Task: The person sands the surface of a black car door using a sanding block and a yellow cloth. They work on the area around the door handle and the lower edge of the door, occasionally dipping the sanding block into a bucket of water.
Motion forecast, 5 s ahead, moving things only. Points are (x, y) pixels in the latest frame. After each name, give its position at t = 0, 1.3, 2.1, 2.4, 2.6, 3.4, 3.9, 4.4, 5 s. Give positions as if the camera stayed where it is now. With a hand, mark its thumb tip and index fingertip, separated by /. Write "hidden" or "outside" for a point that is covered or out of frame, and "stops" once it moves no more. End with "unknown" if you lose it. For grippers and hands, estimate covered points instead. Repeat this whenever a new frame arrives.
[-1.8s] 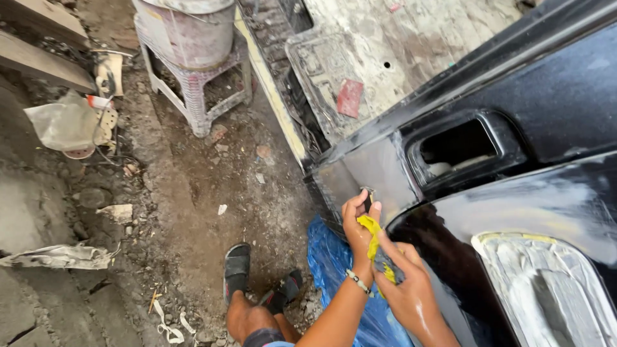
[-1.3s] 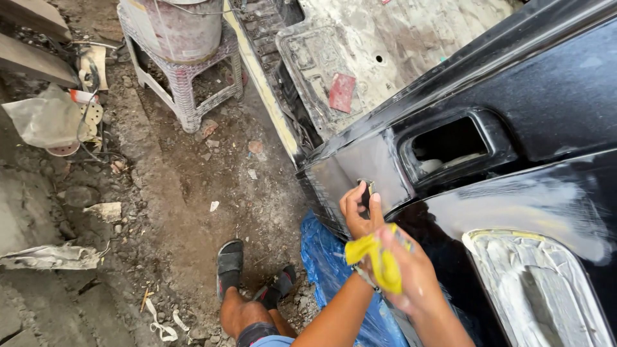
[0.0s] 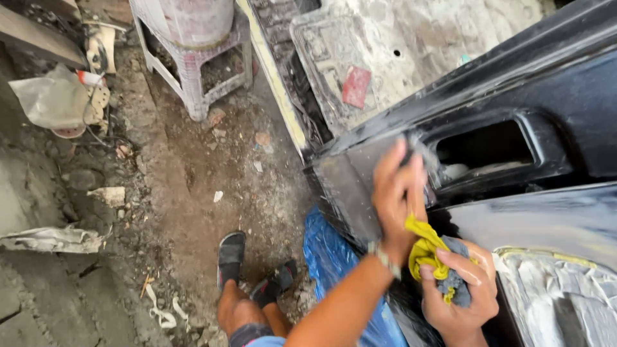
small dark sanding block: (413, 154) (372, 203) (361, 189) (365, 198) (353, 182) (353, 206) (331, 183) (359, 220) (347, 199)
yellow and grey cloth: (436, 258) (408, 251) (387, 269) (380, 263) (380, 252) (367, 248) (369, 248) (369, 245) (366, 242)
left hand: (422, 173)/(421, 161) (372, 202)/(366, 188) (370, 198)/(365, 188) (375, 206)/(370, 197) (360, 188)/(354, 180) (354, 207)/(349, 200) (339, 188)/(335, 184) (359, 217)/(355, 212) (354, 204)/(349, 199)
right hand: (424, 255)/(441, 245) (396, 253)/(408, 239) (378, 266)/(387, 254) (373, 260)/(383, 247) (369, 256)/(379, 240) (359, 248)/(367, 235) (358, 250)/(367, 235) (361, 243)/(370, 229) (357, 244)/(366, 230)

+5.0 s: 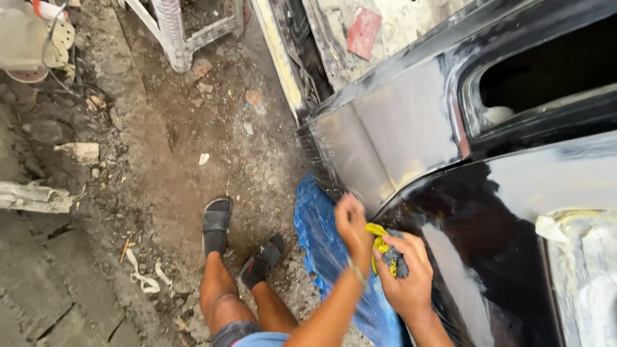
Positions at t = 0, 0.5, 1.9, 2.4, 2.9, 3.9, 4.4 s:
small dark sanding block: (351, 199) (366, 180) (346, 154) (325, 137) (358, 184) (340, 174) (351, 209)
yellow and grey cloth: (388, 253) (398, 271) (393, 266) (390, 266) (389, 267) (379, 260) (372, 265)
left hand: (360, 205)/(354, 199) (373, 199)/(373, 191) (353, 152)/(351, 150) (340, 151)/(337, 148) (360, 191)/(359, 185) (341, 179)/(336, 172) (355, 218)/(354, 219)
right hand: (377, 255)/(388, 240) (393, 270)/(405, 256) (385, 263)/(394, 250) (383, 268)/(392, 254) (376, 259)/(385, 246) (370, 260)/(380, 247) (365, 262)/(373, 249)

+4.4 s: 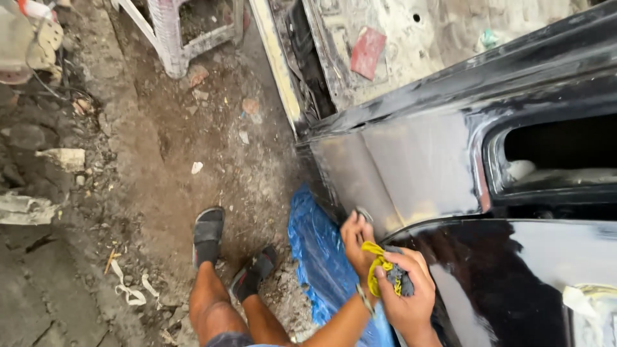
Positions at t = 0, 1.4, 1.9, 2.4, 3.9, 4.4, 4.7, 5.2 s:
small dark sanding block: (362, 216) (321, 180) (338, 195) (304, 162) (306, 174) (330, 206) (322, 190) (340, 206)
yellow and grey cloth: (388, 272) (384, 274) (384, 252) (381, 262) (370, 266) (407, 278) (384, 251) (386, 246)
left hand: (366, 225)/(366, 226) (326, 184)/(323, 181) (339, 194)/(331, 184) (312, 167)/(309, 163) (314, 179)/(313, 180) (336, 209)/(332, 205) (330, 194)/(329, 194) (343, 210)/(340, 206)
right hand: (381, 269)/(389, 256) (359, 258)/(367, 253) (379, 225)/(386, 232) (364, 248)/(373, 245) (355, 261)/(365, 249) (386, 272)/(407, 263) (367, 260)/(380, 235) (365, 248)/(382, 224)

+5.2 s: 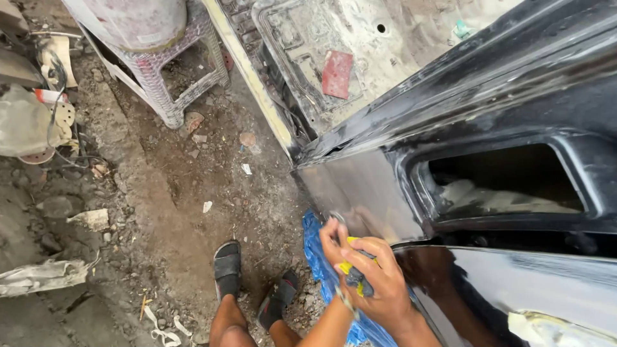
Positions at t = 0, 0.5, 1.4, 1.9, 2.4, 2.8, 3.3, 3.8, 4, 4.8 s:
small dark sanding block: (336, 221) (293, 186) (336, 222) (323, 197) (322, 192) (349, 210) (349, 209) (311, 165) (353, 216) (328, 191)
yellow and grey cloth: (357, 270) (355, 270) (357, 266) (371, 271) (377, 273) (382, 279) (384, 307) (386, 322) (385, 318) (388, 344)
left hand: (339, 225)/(337, 221) (303, 190)/(306, 195) (342, 225)/(338, 224) (327, 200)/(325, 198) (328, 193)/(326, 193) (355, 212)/(352, 213) (358, 219)/(357, 216) (323, 178)/(313, 168) (351, 215)/(346, 208) (339, 205)/(334, 200)
right hand: (340, 273)/(345, 249) (337, 266)/(344, 249) (344, 259)/(350, 243) (359, 262)/(367, 248) (368, 271)/(375, 259) (368, 272)/(375, 259) (375, 298)/(381, 285) (372, 306)/(376, 293) (373, 304)/(378, 290) (381, 333)/(391, 321)

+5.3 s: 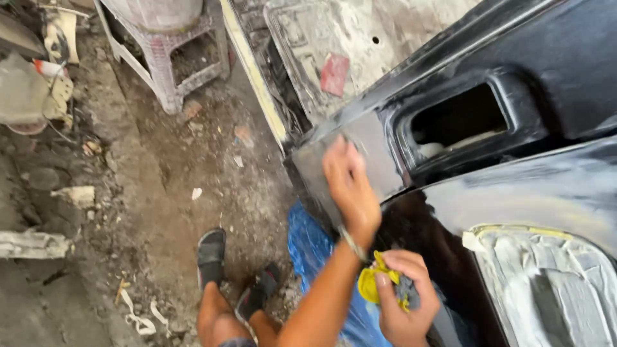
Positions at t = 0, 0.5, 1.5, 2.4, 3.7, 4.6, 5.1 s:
small dark sanding block: (353, 147) (372, 178) (391, 210) (350, 136) (431, 72) outside outside
yellow and grey cloth: (388, 283) (381, 314) (382, 329) (368, 318) (558, 99) outside outside
left hand: (357, 161)/(354, 155) (383, 190)/(382, 184) (392, 210)/(393, 195) (361, 157)/(359, 143) (455, 7)/(448, 37) outside outside
right hand: (382, 282)/(392, 270) (373, 300)/(385, 288) (377, 309)/(387, 297) (360, 302)/(370, 287) (566, 23)/(529, 37) outside outside/(304, 2)

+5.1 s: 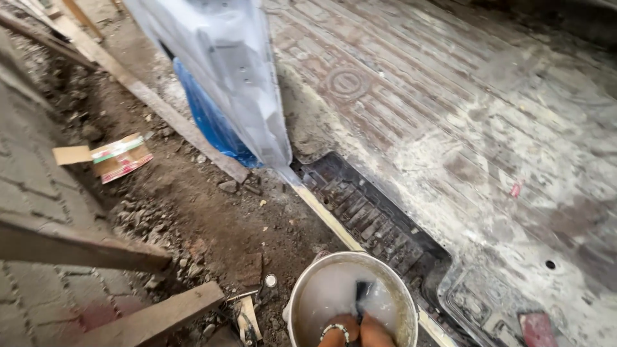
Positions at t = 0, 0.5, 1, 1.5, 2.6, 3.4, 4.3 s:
yellow and grey cloth: outside (352, 325) outside outside outside outside outside
left hand: (355, 343)/(350, 337) (329, 298)/(335, 299) outside outside outside outside outside
right hand: (356, 320)/(359, 320) (359, 335)/(361, 326) outside outside outside outside outside

